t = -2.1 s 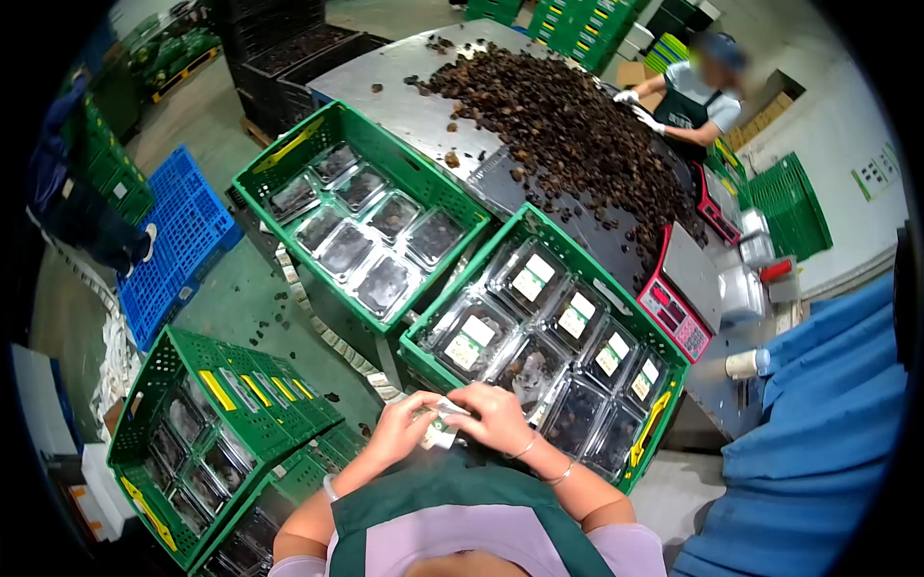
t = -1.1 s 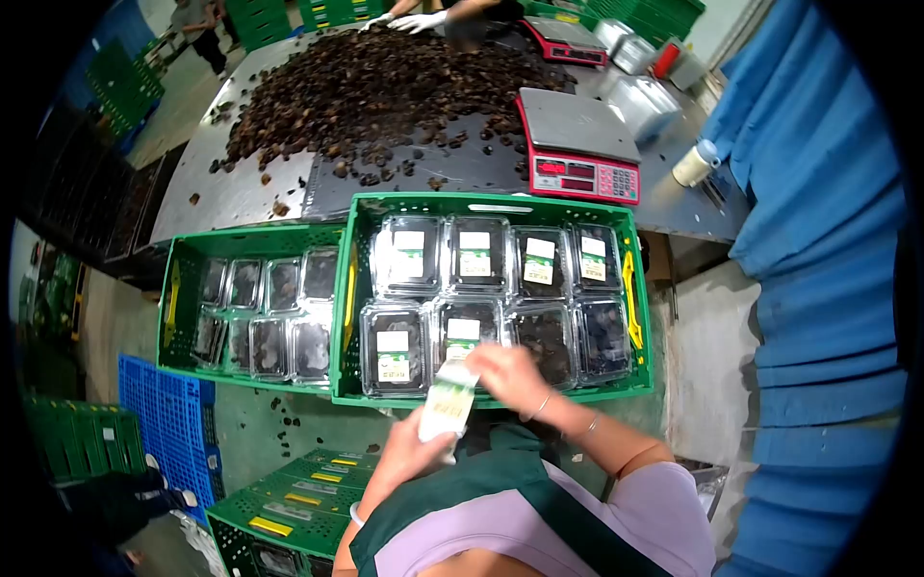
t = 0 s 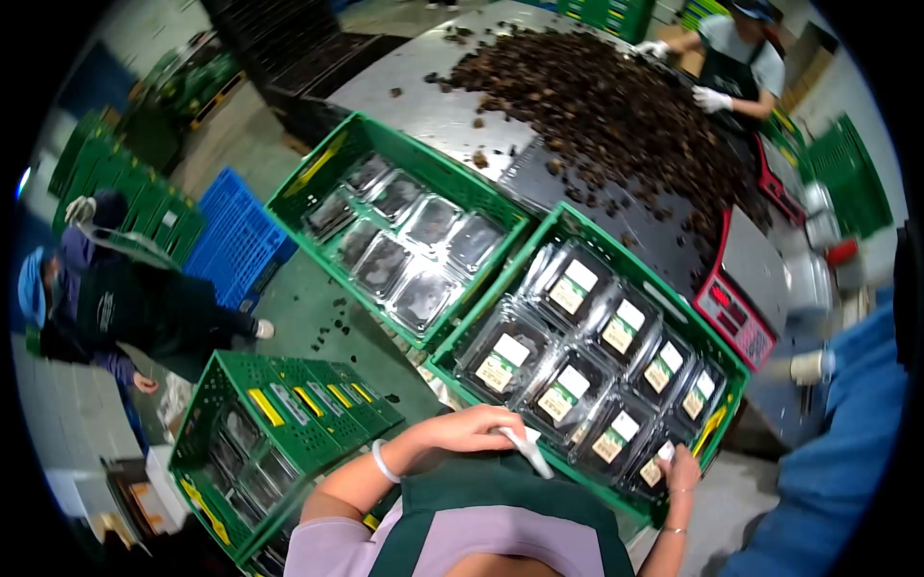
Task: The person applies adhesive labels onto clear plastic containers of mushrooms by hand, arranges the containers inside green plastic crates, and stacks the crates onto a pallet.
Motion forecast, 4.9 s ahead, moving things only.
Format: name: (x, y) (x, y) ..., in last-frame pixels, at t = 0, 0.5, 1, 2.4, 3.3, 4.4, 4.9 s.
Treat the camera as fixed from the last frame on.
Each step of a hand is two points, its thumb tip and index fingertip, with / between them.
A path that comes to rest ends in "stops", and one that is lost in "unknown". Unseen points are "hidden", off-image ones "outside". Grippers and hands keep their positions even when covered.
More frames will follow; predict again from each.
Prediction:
long strip of adhesive labels: (527, 447) (390, 365) (295, 288) hidden (393, 339) (508, 399) (530, 419)
clear mushroom container: hidden hidden hidden (462, 244) (607, 341) stops
white and green adhesive label: hidden hidden hidden hidden (407, 360) (607, 344) (607, 344)
white and green adhesive label: hidden hidden hidden hidden hidden (504, 406) (667, 386)
left hand: (507, 443)/(518, 443) (390, 370)/(393, 351) (284, 265)/(288, 278) (439, 266)/(427, 261) (390, 342)/(393, 341) (511, 389)/(515, 386) (529, 416)/(537, 412)
right hand: (658, 465)/(677, 454) (414, 237)/(426, 221) (404, 256)/(424, 256) (657, 363)/(667, 346) (401, 334)/(407, 328) (525, 403)/(531, 395) (634, 392)/(662, 367)

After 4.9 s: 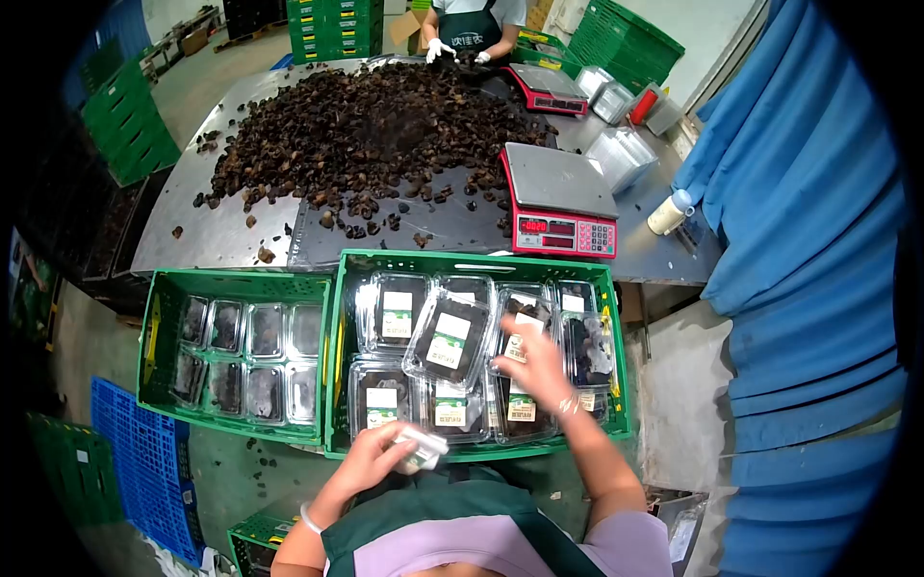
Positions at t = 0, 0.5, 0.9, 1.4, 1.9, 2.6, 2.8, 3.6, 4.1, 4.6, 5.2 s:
green crate of labelled containers: (476, 355) (476, 355) (476, 355) (456, 347) (309, 380) (128, 406) (118, 417) (80, 489) hidden hidden hidden
long strip of adhesive labels: (419, 449) (446, 433) (454, 460) (320, 411) (208, 476) (124, 521) (113, 533) hidden hidden hidden hidden
clear mushroom container: (449, 339) (449, 339) (449, 339) (444, 344) (278, 385) (109, 413) (96, 422) hidden hidden hidden hidden
clear mushroom container: (525, 329) (525, 329) (525, 329) (522, 339) (356, 376) (119, 401) (96, 399) hidden hidden hidden hidden
clear mushroom container: (586, 351) (586, 351) (586, 351) hidden hidden hidden (94, 352) hidden hidden hidden hidden
white and green adhesive label: (448, 340) (448, 340) (448, 340) (448, 341) (283, 380) (111, 406) (100, 420) (79, 502) hidden hidden hidden
white and green adhesive label: (521, 339) (525, 340) (525, 340) (522, 346) (346, 390) (113, 415) (94, 408) hidden hidden hidden hidden
white and green adhesive label: hidden (445, 441) (565, 352) hidden hidden hidden (80, 375) hidden hidden hidden hidden
left hand: (416, 447)/(420, 439) (450, 424)/(452, 412) (452, 457)/(452, 446) (318, 401)/(300, 371) unknown
right hand: (493, 365)/(502, 329) (459, 432)/(466, 428) (577, 337)/(585, 331) (619, 327)/(623, 321) unknown

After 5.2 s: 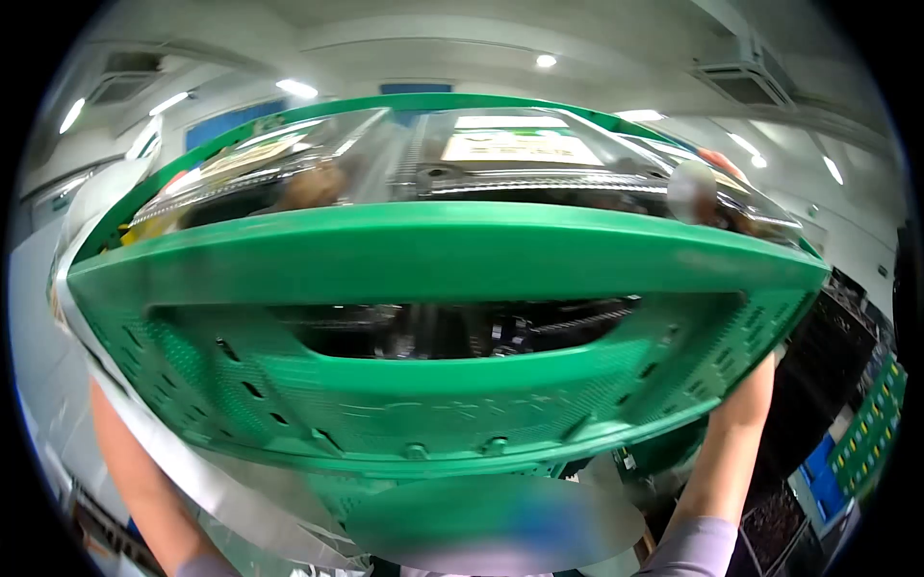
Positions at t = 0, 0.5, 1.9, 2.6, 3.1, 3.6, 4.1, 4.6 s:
green crate of labelled containers: (448, 296) (478, 279) (392, 285) hidden hidden hidden hidden hidden
long strip of adhesive labels: (84, 274) (209, 220) (251, 371) (206, 425) (501, 443) (489, 442) (513, 418) (477, 451)
clear mushroom container: (505, 151) (465, 192) hidden hidden hidden hidden hidden hidden
clear mushroom container: (695, 328) (563, 199) hidden hidden hidden hidden hidden hidden
left hand: (161, 184)/(175, 190) (245, 185)/(247, 184) (191, 299)/(191, 297) (182, 408)/(183, 397) (497, 438)/(481, 417) (494, 434)/(476, 434) (510, 414)/(496, 422) (485, 417)/(474, 417)
right hand: (714, 158)/(682, 163) (603, 194)/(590, 192) (565, 280)/(573, 278) (573, 493)/(563, 499) (578, 485)/(573, 492) (545, 452)/(533, 464) (498, 420)/(488, 429) (562, 449)/(553, 448)

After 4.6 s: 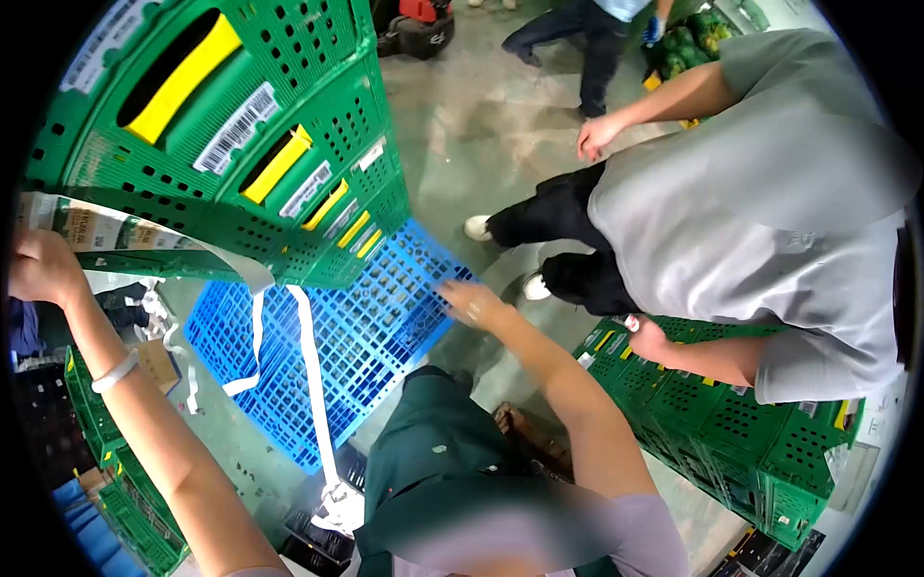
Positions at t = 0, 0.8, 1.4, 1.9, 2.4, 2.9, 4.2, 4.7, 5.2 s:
long strip of adhesive labels: (94, 231) (122, 270) (55, 262) (358, 474) (395, 563) (330, 544) (250, 426) (367, 514) (362, 518)
right hand: (463, 323)/(462, 305) (507, 329)/(510, 320) unknown

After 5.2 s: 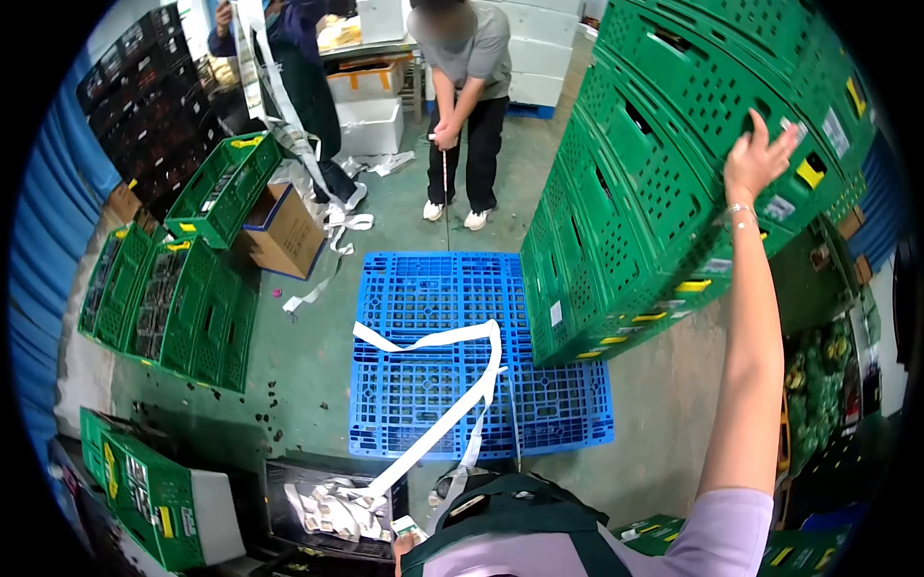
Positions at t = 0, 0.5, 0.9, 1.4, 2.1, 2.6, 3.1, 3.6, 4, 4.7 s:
long strip of adhesive labels: (411, 531) (407, 526) (404, 521) (412, 512) (472, 471) (530, 458) (541, 453) (543, 456) (531, 490) hidden
blue plastic pallet: (476, 353) (476, 353) (476, 353) (476, 353) (476, 353) (482, 360) (493, 368) (490, 381) (489, 405) (489, 405)
left hand: (411, 530)/(413, 536) (403, 526)/(404, 533) (399, 520)/(400, 528) (409, 509)/(415, 513) (472, 479)/(470, 486) (529, 458)/(528, 457) (537, 451)/(536, 451) (540, 454)/(537, 452) (536, 493)/(538, 494) unknown
right hand: (746, 131)/(751, 108) (735, 136)/(737, 107) (739, 141)/(744, 112) (740, 141)/(744, 112) (712, 245)/(723, 219) (599, 414)/(607, 416) (597, 407)/(599, 417) (599, 406)/(598, 415) (627, 388)/(627, 375) (539, 498)/(536, 488)

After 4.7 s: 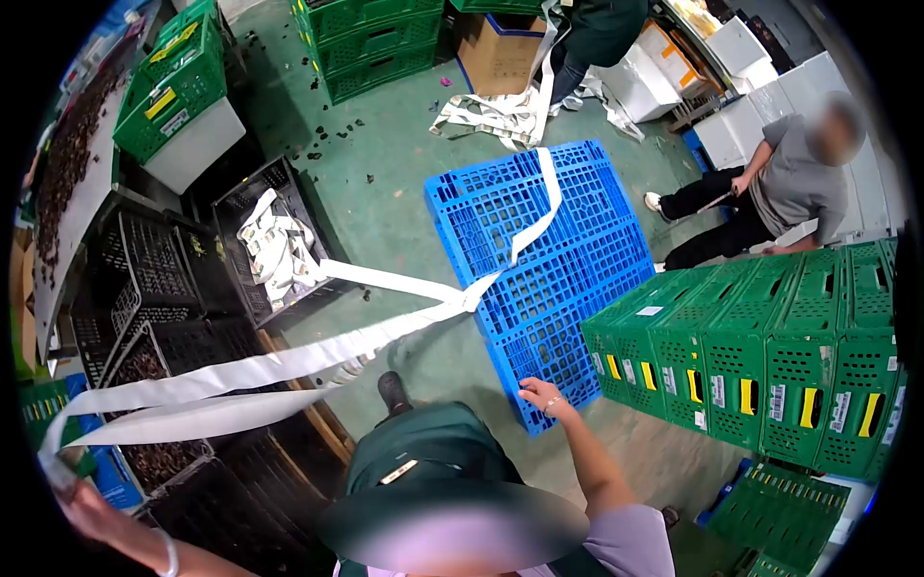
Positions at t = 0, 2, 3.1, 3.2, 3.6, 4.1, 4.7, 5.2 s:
green crate of unlabelled containers: (170, 79) (170, 79) (170, 79) (170, 79) (170, 79) (170, 79) (173, 67) (157, 15)
long strip of adhesive labels: (65, 462) hidden (354, 212) (323, 189) (221, 114) (168, 81) (159, 98) (138, 30)

